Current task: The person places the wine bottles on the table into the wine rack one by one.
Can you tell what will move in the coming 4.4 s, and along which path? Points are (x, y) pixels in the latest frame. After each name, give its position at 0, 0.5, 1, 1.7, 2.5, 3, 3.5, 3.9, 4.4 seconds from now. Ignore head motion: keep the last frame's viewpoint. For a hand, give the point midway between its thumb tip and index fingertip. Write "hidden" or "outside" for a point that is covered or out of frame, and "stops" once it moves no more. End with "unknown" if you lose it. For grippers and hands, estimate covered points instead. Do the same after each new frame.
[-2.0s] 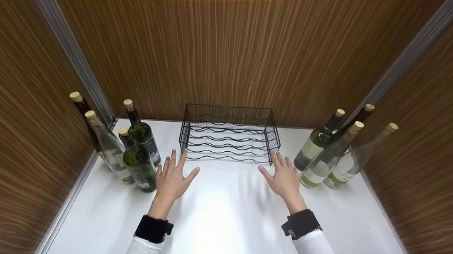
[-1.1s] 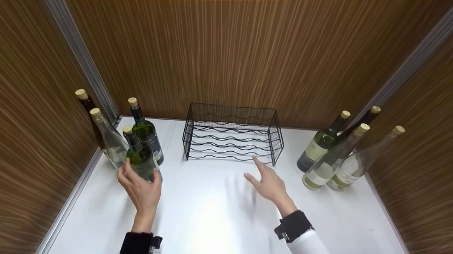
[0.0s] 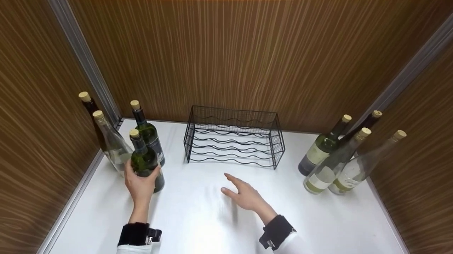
green wine bottle with dark label: (146, 164) (164, 163) (183, 168) (194, 176) (202, 183) (207, 185) (226, 185) (240, 184) (257, 182)
left hand: (151, 159) (170, 160) (188, 165) (201, 174) (212, 183) (219, 186) (224, 185) (222, 184) (226, 185)
right hand: (227, 179) (231, 175) (237, 165) (235, 167) (228, 196) (232, 198) (247, 199) (259, 199) (275, 200)

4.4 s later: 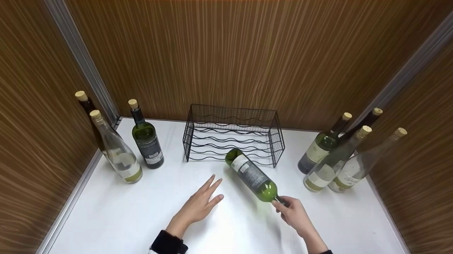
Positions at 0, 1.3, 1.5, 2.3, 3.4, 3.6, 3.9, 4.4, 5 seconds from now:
green wine bottle with dark label: (257, 181) (268, 166) (268, 164) (266, 154) (265, 152) stops
left hand: (226, 184) (243, 191) unknown
right hand: (275, 199) (275, 187) (273, 185) (271, 172) (271, 169) (273, 167) (274, 167) (273, 167) (270, 171)

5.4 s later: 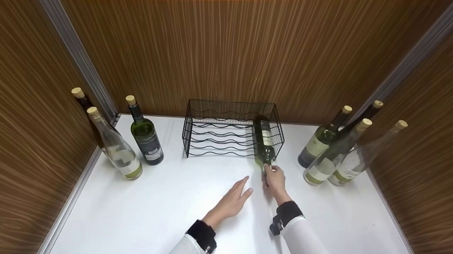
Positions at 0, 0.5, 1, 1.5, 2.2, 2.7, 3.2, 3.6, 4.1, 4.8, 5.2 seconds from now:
right hand: (269, 164) (269, 165) (270, 165) (271, 165) (272, 164) (272, 164) (271, 160) (260, 160) (248, 163) (235, 167) (227, 169)

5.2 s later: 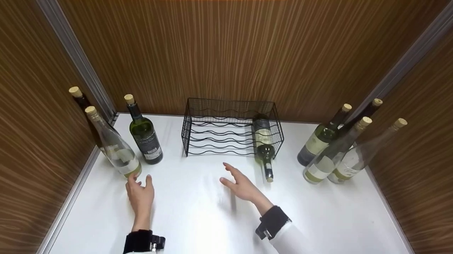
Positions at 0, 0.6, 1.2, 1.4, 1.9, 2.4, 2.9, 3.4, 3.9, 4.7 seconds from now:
clear wine bottle with cork: (118, 147) (117, 148) (116, 148) (116, 147) (117, 151) (130, 156) (151, 158) (174, 166) (185, 175) (191, 180)
left hand: (146, 172) (125, 161) (123, 149) (123, 147) (125, 151) (137, 158) (154, 157) (176, 165) (188, 171) (198, 178)
right hand: (227, 168) (213, 170) (211, 170) (213, 169) (217, 168) (223, 165) (227, 162) (231, 160) (236, 158) (230, 184)

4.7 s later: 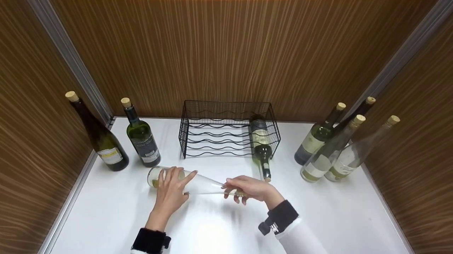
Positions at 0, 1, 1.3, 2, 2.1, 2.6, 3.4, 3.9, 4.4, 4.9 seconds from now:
clear wine bottle with cork: (190, 182) (197, 183) (205, 179) (224, 173) (228, 173) (237, 171) (245, 163) (243, 157) (242, 155) (241, 150)
left hand: (196, 180) (204, 181) (208, 179) stops
right hand: (228, 185) (231, 195) (238, 194) (252, 192) (255, 193) (263, 192) (264, 187) (257, 183) (253, 179) (248, 173)

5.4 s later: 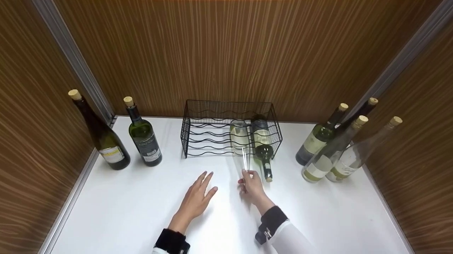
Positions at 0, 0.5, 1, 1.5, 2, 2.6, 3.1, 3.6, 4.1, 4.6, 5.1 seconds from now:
right hand: (248, 169) (246, 172) (246, 171) (247, 167) (246, 169) (246, 171) (245, 171) (245, 171) (247, 171) (249, 172) (264, 170)

